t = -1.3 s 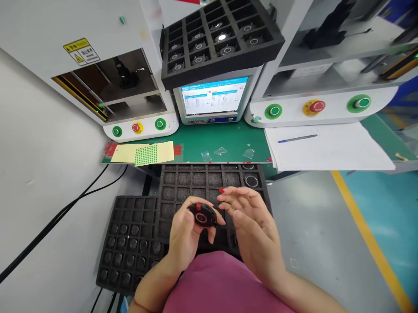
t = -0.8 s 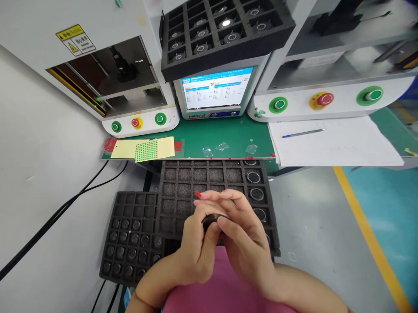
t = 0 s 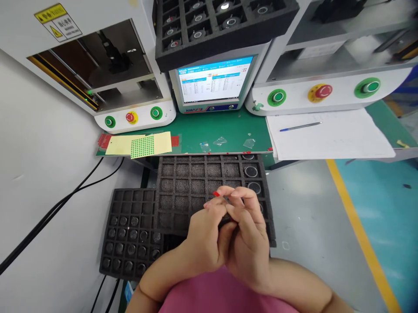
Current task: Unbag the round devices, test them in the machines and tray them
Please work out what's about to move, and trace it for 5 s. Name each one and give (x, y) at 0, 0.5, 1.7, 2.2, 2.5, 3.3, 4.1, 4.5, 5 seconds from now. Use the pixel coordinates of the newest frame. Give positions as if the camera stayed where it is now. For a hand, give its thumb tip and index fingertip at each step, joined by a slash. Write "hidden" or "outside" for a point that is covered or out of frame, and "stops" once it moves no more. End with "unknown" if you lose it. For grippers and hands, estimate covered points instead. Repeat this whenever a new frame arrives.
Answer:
round black smartwatch body: (225, 221) (209, 225) (192, 147) stops
round black smartwatch body: hidden hidden hidden (130, 228) (130, 225) (197, 207) (204, 195) (222, 209) (216, 223)
clear plastic protective film: hidden hidden hidden hidden hidden (204, 208) (235, 139) (236, 143) (236, 143)
left hand: (229, 221)/(240, 217) (194, 203)/(216, 224) (190, 142)/(185, 140) (131, 221)/(128, 221) (130, 217)/(129, 217) (190, 202)/(202, 196) (207, 195)/(203, 185) (225, 229)/(212, 193) (232, 257)/(214, 201)
right hand: (226, 203)/(232, 200) (237, 201)/(238, 189) (270, 194)/(289, 193) unknown

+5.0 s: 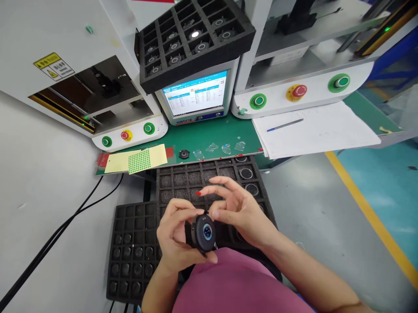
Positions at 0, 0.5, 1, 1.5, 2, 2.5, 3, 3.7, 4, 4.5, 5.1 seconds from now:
round black smartwatch body: (205, 232) (207, 225) (210, 228) (209, 228) (204, 226) (201, 218) (205, 217) (213, 224) (213, 217) (212, 225) (211, 231)
left hand: (220, 265)/(202, 211) (223, 244)/(201, 209) (223, 250)/(206, 212) (225, 251)/(206, 212) (216, 259)/(202, 203) (199, 212)/(211, 216) (212, 220)/(218, 209) (220, 229)/(224, 208) (221, 220)/(227, 209) (205, 204)/(222, 229) (204, 209)/(220, 227)
right hand: (211, 215)/(214, 184) (217, 227)/(229, 203) (214, 237)/(220, 208) (212, 235)/(219, 209) (213, 216)/(210, 199) (210, 207)/(200, 200) (209, 206)/(196, 208) (219, 214)/(200, 218) (217, 199)/(200, 204) (208, 239)/(224, 198) (218, 256)/(231, 201)

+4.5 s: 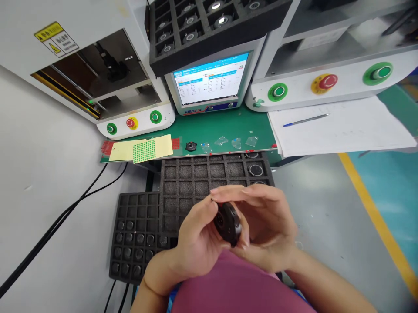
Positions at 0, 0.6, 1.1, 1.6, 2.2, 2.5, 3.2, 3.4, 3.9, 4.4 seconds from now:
round black smartwatch body: (191, 146) (191, 146) (191, 146) (191, 146) (191, 142) (189, 142) (186, 129) (190, 120) (199, 124) (199, 126)
round black smartwatch body: (227, 223) (229, 231) (233, 238) (227, 222) (233, 130) (224, 121) (221, 123) (220, 121) (219, 124) hidden
left hand: (221, 200)/(237, 227) (219, 205)/(238, 226) (223, 215)/(231, 224) (218, 197)/(229, 215) (197, 150)/(196, 143) (191, 144)/(192, 138) (195, 130)/(189, 121) (197, 115)/(195, 113) (200, 118)/(197, 115) (197, 119)/(194, 117)
right hand: (220, 236)/(246, 194) (232, 256)/(254, 198) (229, 265)/(251, 214) (228, 244)/(246, 207) (227, 139)/(236, 123) (219, 122)/(220, 115) stops

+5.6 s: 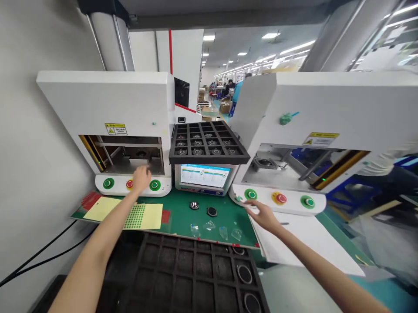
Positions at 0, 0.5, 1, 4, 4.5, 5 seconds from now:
round black smartwatch body: (212, 211) (212, 211) (212, 211) hidden (266, 156) (270, 160)
round black smartwatch body: (140, 155) (146, 153) (151, 151) (178, 210) stops
round black smartwatch body: (265, 162) (273, 163) hidden (247, 219) stops
right hand: (241, 204)/(243, 203) (268, 158)/(270, 155) unknown

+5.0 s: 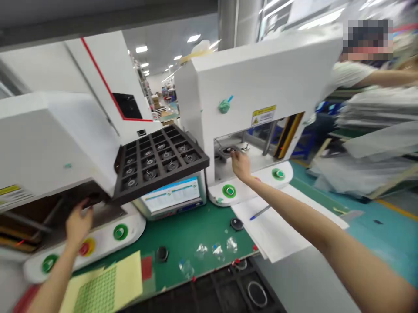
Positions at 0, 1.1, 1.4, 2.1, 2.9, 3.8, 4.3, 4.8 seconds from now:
round black smartwatch body: (162, 254) outside outside outside outside outside outside outside
clear plastic protective film: (232, 245) (232, 245) (232, 245) (232, 245) (232, 245) (232, 245) (239, 283) outside
right hand: (216, 164)/(217, 160) outside unknown

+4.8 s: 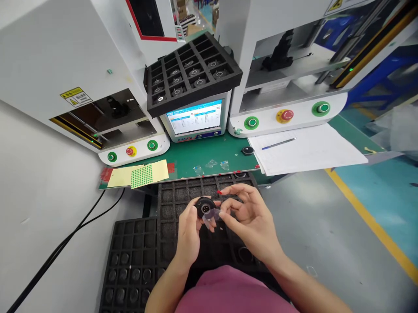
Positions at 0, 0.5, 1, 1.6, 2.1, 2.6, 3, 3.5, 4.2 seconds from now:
round black smartwatch body: (205, 207) (208, 211) (209, 210) (213, 215) (215, 216) (212, 212) (231, 223) (241, 225) (244, 228)
left hand: (195, 203)/(210, 200) (213, 210)/(215, 202) (206, 209)/(215, 202) (217, 213)/(219, 206) (223, 221)/(221, 207) (218, 213)/(217, 209) (231, 224)/(233, 223) (235, 230)/(241, 228) (215, 213)/(218, 216)
right hand: (221, 208)/(232, 191) (220, 209)/(224, 194) (223, 216)/(229, 200) (221, 212)/(226, 194) (224, 221)/(225, 199) (220, 208)/(224, 188) (270, 195)/(280, 190) (278, 188)/(287, 188) (238, 140)/(243, 133)

